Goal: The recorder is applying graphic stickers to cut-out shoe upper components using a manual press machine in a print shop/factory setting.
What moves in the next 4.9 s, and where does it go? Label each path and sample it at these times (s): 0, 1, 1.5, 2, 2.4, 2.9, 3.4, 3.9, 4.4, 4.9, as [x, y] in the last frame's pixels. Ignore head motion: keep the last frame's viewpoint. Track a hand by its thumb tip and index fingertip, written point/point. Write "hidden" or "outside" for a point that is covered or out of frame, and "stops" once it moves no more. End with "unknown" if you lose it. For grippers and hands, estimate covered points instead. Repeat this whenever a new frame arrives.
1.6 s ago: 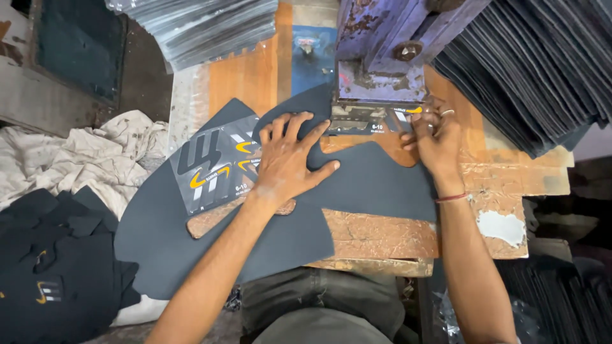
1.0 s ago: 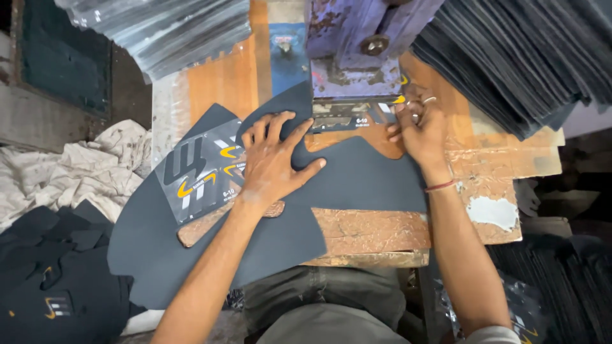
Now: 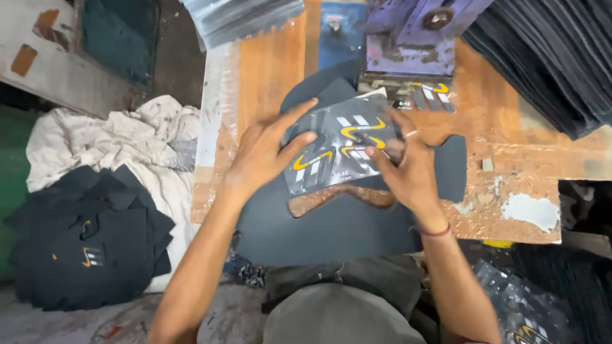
dark grey shoe upper: [287, 225] [104, 232] stops
dark grey shoe upper: [382, 161] [382, 161] [382, 161] [382, 161] [382, 161] [323, 178] [267, 194] [223, 194] stops
dark grey shoe upper: hidden hidden hidden hidden hidden outside outside [375, 196] [372, 138] [369, 149]
clear logo transfer sheet: [339, 141] [447, 173] [528, 245] outside hidden hidden hidden hidden hidden hidden
clear logo transfer sheet: [413, 97] [413, 97] [413, 97] [413, 97] [413, 97] [349, 113] [273, 139] [255, 136] stops
clear logo transfer sheet: hidden hidden hidden hidden [464, 187] [543, 185] [543, 185] [543, 185] [543, 185] [534, 192]
right hand: [366, 151]/[387, 113] [485, 170]/[493, 167] [568, 238]/[571, 248] [567, 260]/[534, 241] [506, 193]/[505, 182] outside outside [423, 221]/[426, 193] [426, 105]/[445, 72] [557, 192]/[585, 189]

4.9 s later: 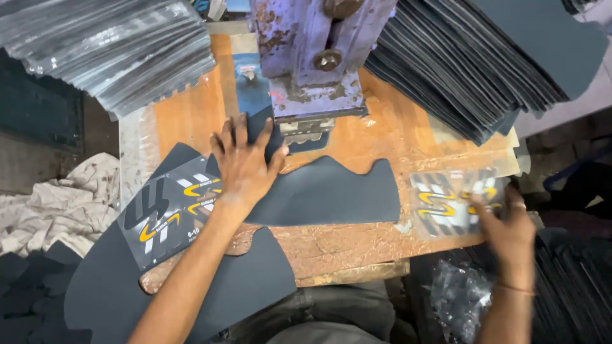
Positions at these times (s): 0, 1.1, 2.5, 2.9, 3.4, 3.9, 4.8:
dark grey shoe upper: [129, 291] [129, 291] [129, 291] [159, 309] [239, 308] [250, 280] outside
dark grey shoe upper: [301, 191] [303, 188] [304, 190] [294, 187] [284, 188] stops
clear logo transfer sheet: [174, 212] [174, 212] [174, 212] [175, 206] [257, 243] [359, 241] [451, 240]
clear logo transfer sheet: [457, 203] [275, 113] [275, 114] [264, 114] stops
left hand: [283, 151]/[265, 120] [290, 179]/[268, 144] [291, 181]/[270, 145] [166, 204]/[112, 185] [211, 235]/[192, 189] [249, 177]/[246, 173] unknown
right hand: [476, 199]/[497, 191] [329, 137]/[333, 122] [326, 137]/[330, 125] [375, 197]/[375, 186] [282, 241]/[301, 172] outside [453, 213]/[454, 202]

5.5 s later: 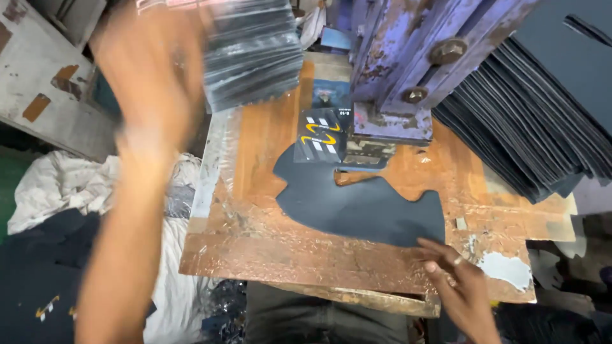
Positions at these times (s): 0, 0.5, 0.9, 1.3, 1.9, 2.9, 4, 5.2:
dark grey shoe upper: [344, 205] [344, 205] [329, 223] [243, 260] [201, 265] stops
dark grey shoe upper: hidden hidden [603, 48] outside [346, 255] [356, 203] [351, 207] [356, 208]
clear logo transfer sheet: [327, 136] [327, 136] [315, 162] [233, 207] [219, 200] stops
clear logo transfer sheet: hidden [469, 240] [489, 240] [489, 240] [489, 240] [486, 235] [342, 134] [340, 135]
right hand: [429, 263]/[427, 244] [510, 254]/[518, 241] [565, 95]/outside outside [399, 272]/[402, 244] [460, 209]/[488, 200] [385, 162]/[392, 155] [382, 166]/[386, 159]

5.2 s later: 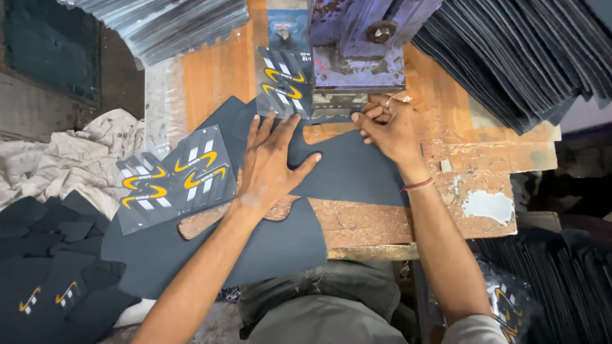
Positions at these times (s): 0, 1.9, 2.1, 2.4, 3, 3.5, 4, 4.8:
dark grey shoe upper: [167, 253] [100, 234] [83, 268] stops
dark grey shoe upper: [330, 172] [315, 174] [315, 174] [329, 178] [306, 202] [216, 263] [170, 259] [170, 259]
dark grey shoe upper: hidden hidden hidden hidden outside [459, 108] [328, 215] [330, 172]
clear logo transfer sheet: [175, 179] [175, 179] [175, 179] [489, 194] [501, 207] [501, 207] [501, 207] [493, 198]
clear logo transfer sheet: [304, 86] [301, 97] [301, 97] [301, 97] [282, 127] [164, 188] [172, 180] [172, 180]
left hand: [316, 158]/[295, 117] [86, 270]/[62, 233] unknown
right hand: [355, 118]/[360, 108] [506, 136]/[527, 121] [450, 174]/[468, 153] [455, 188]/[462, 190] outside [460, 218]/[439, 208] [378, 190]/[389, 149] [473, 195]/[523, 185]

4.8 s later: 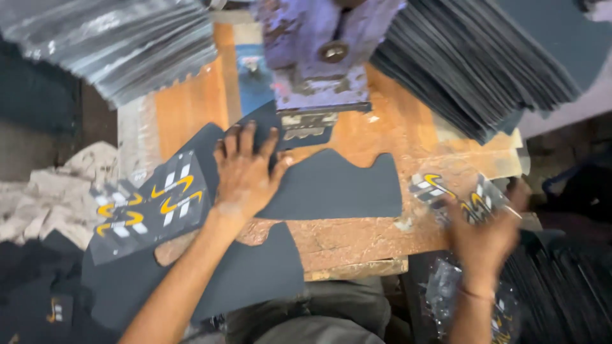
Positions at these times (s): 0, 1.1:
clear logo transfer sheet: [461, 199] [334, 122]
left hand: [289, 161]/[272, 130] [295, 177]/[276, 137]
right hand: [445, 198]/[490, 184] [369, 112]/[372, 104]

